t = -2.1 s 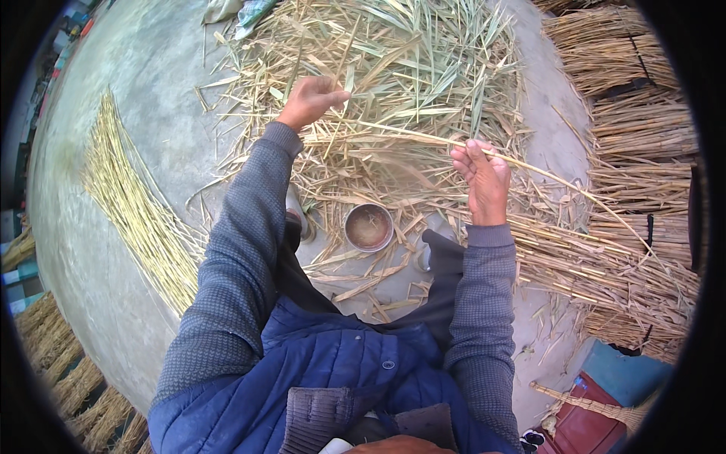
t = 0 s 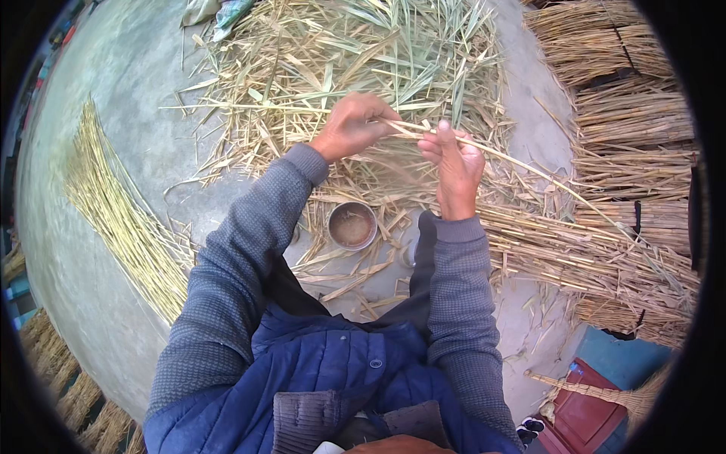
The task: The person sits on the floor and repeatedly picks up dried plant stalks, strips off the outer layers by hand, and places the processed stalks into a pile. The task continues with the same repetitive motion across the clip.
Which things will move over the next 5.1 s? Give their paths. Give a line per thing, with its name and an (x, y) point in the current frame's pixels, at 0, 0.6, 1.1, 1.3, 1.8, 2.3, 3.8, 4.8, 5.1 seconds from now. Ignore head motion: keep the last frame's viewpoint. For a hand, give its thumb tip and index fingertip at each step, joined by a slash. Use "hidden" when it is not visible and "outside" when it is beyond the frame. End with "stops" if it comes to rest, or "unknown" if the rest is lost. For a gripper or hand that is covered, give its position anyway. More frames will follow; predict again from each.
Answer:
dried stalk with green leafy tip: (437, 132) (432, 135) (425, 135) (427, 128) (420, 130) (421, 134) (405, 119) (402, 123) (400, 133)
left hand: (393, 131)/(393, 121) (366, 129)/(363, 122) (385, 128)/(377, 110) (356, 125)/(350, 119) (404, 134)/(400, 128) (344, 69)/(341, 70) (413, 126)/(408, 117) (403, 119)/(397, 101) (396, 134)/(390, 129)
right hand: (444, 123)/(438, 129) (453, 129)/(449, 135) (444, 130)/(441, 131) (464, 130)/(459, 132) (444, 128)/(437, 128) (451, 131)/(445, 132) (451, 131)/(448, 131) (453, 137)/(453, 137) (441, 143)/(440, 146)

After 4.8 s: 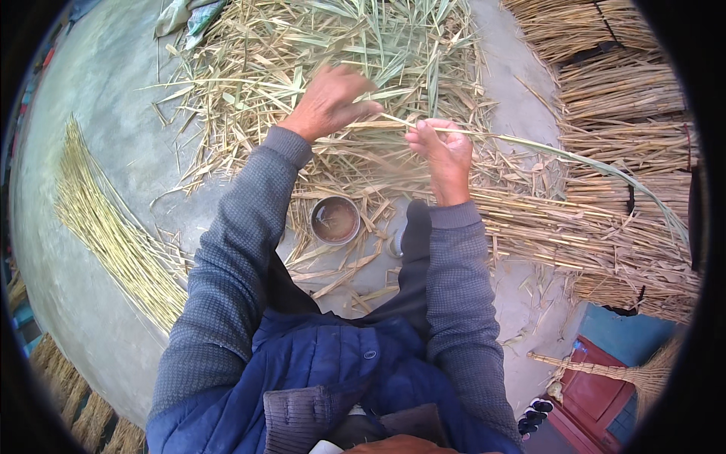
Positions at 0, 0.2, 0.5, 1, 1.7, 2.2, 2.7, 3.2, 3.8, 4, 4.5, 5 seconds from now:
dried stalk with green leafy tip: (369, 112) (368, 123) (277, 92) (223, 126) (130, 287) hidden hidden hidden hidden hidden hidden hidden
dried stalk with tan leaves: hidden hidden hidden hidden hidden hidden hidden hidden (558, 261) (572, 250) (559, 194) (457, 145)
left hand: (370, 108)/(362, 90) (364, 124)/(357, 119) (337, 119)/(327, 114) (298, 130)/(295, 128) (149, 311)/(149, 310) (208, 310)/(203, 306) (180, 273)/(173, 268) (179, 273)/(173, 270) (184, 269)/(180, 265) (184, 266)/(179, 262) (187, 186)/(179, 182) (282, 137)/(279, 130)
right hand: (422, 121)/(424, 122) (411, 129)/(411, 132) (403, 154)/(406, 153) (424, 114)/(438, 106) (409, 125)/(417, 110) (504, 212)/(507, 205) (529, 237)/(533, 234) (553, 252)/(556, 258) (549, 253)/(543, 263) (556, 239)/(550, 245) (534, 181)/(525, 181) (492, 133)/(481, 148)

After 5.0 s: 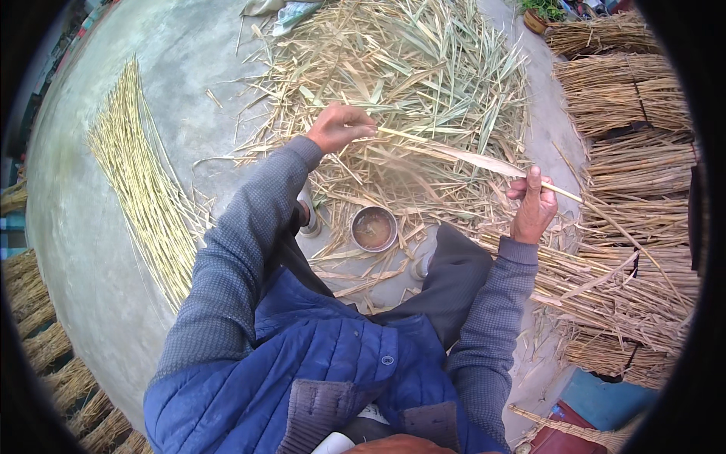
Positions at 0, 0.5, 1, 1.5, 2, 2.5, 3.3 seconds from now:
dried stalk with tan leaves: (510, 173) (503, 153) (490, 157) (486, 153) (477, 151) (480, 152) (489, 159)
left hand: (373, 132)/(371, 126) (320, 77)/(321, 82) (427, 144)/(424, 137) (378, 102)/(373, 87) (413, 135)/(412, 130) (408, 121)/(403, 105) (450, 153)/(455, 135)
right hand: (537, 168)/(526, 180) (519, 143)/(510, 157) (497, 149)/(489, 151) (502, 149)/(496, 152) (504, 148)/(497, 155) (494, 146)/(487, 151) (503, 160)/(499, 159)

